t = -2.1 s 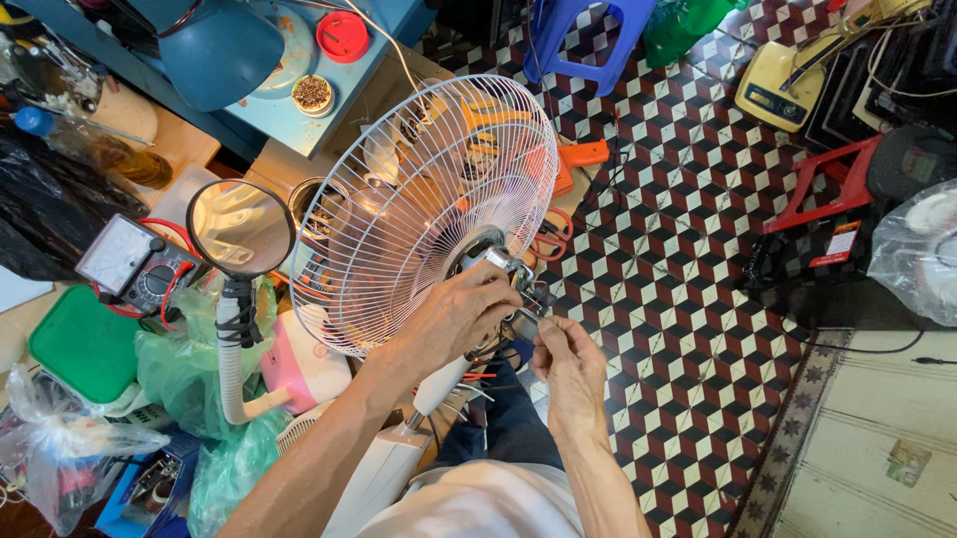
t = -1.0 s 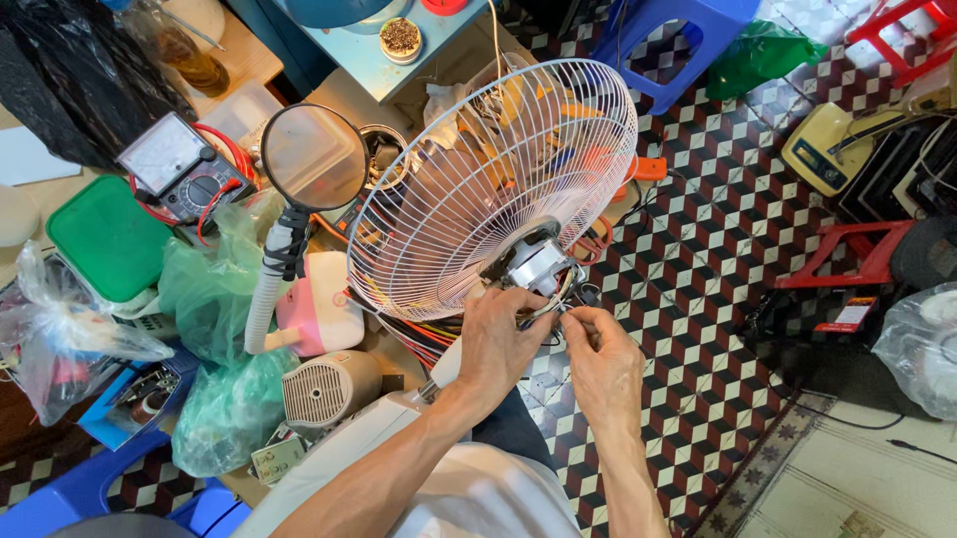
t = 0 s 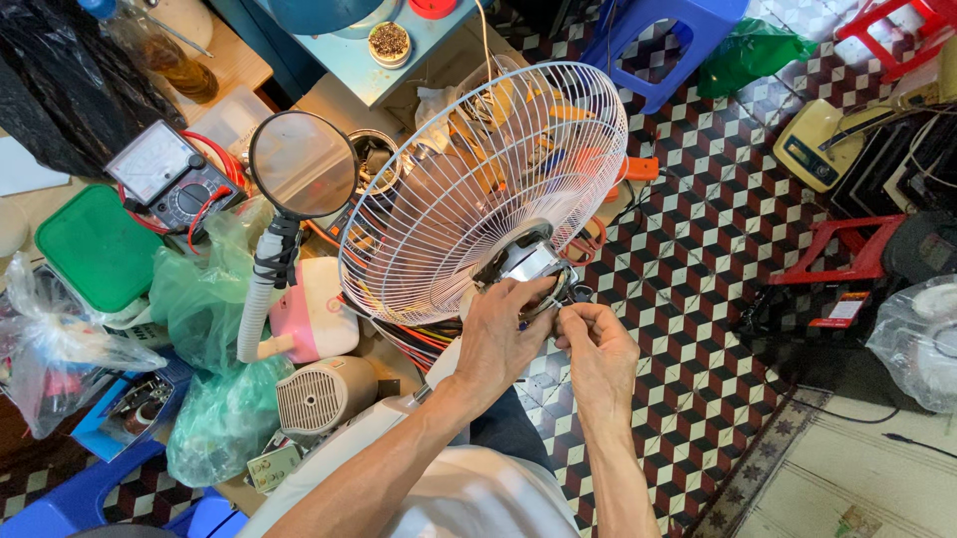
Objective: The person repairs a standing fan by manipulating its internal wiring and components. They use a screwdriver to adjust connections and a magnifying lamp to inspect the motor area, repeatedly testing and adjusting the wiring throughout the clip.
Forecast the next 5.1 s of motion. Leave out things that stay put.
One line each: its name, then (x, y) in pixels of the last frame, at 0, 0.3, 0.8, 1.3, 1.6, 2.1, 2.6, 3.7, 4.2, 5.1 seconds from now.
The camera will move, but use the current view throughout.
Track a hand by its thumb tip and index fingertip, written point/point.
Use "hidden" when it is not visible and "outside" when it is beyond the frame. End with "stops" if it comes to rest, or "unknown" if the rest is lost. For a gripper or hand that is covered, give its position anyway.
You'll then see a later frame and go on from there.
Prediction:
left hand: (554, 314)/(551, 280) (550, 315)/(551, 287) (550, 320)/(555, 287) (553, 317)/(554, 304) (551, 316)/(552, 301) (549, 320)/(537, 302) (548, 314)/(541, 302) (551, 309)/(540, 297) (503, 322)/(501, 297) (509, 348)/(503, 318)
right hand: (566, 314)/(562, 312) (568, 313)/(564, 311) (573, 312)/(564, 311) (579, 315)/(572, 319) (580, 316)/(575, 320) (565, 306)/(562, 307) (561, 307)/(568, 306) (572, 321)/(570, 318) (692, 342)/(680, 338) (582, 349)/(577, 348)

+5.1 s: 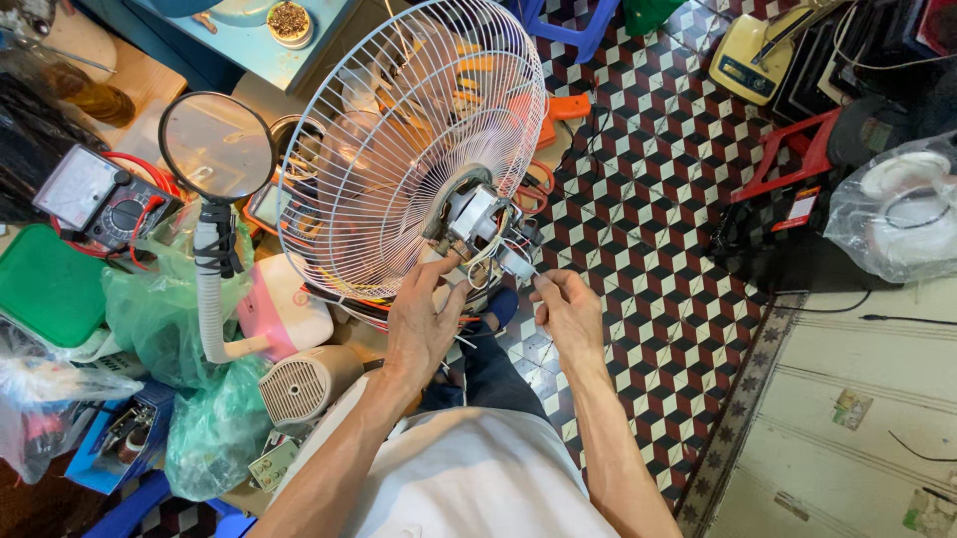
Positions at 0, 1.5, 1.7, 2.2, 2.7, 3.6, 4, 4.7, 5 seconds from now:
left hand: (465, 287)/(453, 260) (479, 299)/(456, 248) (502, 294)/(458, 247) (471, 271)/(464, 253) (463, 285)/(449, 251) (468, 284)/(470, 265) (451, 277)/(451, 256) (460, 292)/(447, 244) (489, 299)/(469, 251)
right hand: (538, 277)/(535, 280) (562, 271)/(554, 263) (557, 269)/(552, 262) (547, 278)/(543, 273) (513, 286)/(511, 275) (495, 283)/(483, 272) (489, 272)/(474, 265) (541, 301)/(535, 286) (546, 300)/(540, 286)

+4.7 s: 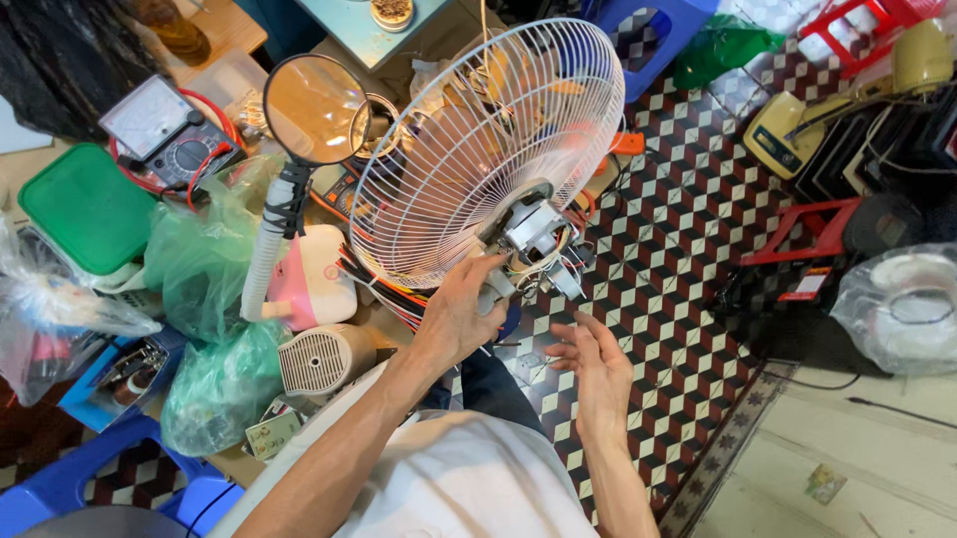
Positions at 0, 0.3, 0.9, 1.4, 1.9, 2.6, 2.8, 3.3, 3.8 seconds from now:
white standing fan with wire guard and exposed motor: (522, 227) (525, 231) (522, 235) (508, 232) (460, 243) (483, 273) (518, 285) (379, 421) outside
left hand: (505, 304)/(502, 255) (531, 316)/(523, 266) (506, 292)/(514, 268) (336, 369)/(327, 360) (235, 482)/(280, 464) (237, 537)/(267, 493) outside outside outside
right hand: (580, 328)/(572, 311) (583, 327)/(576, 312) (577, 330)/(569, 317) (478, 308)/(471, 294) (446, 259)/(443, 259) (469, 290)/(468, 283) (505, 306)/(491, 290) outside/(326, 536) outside

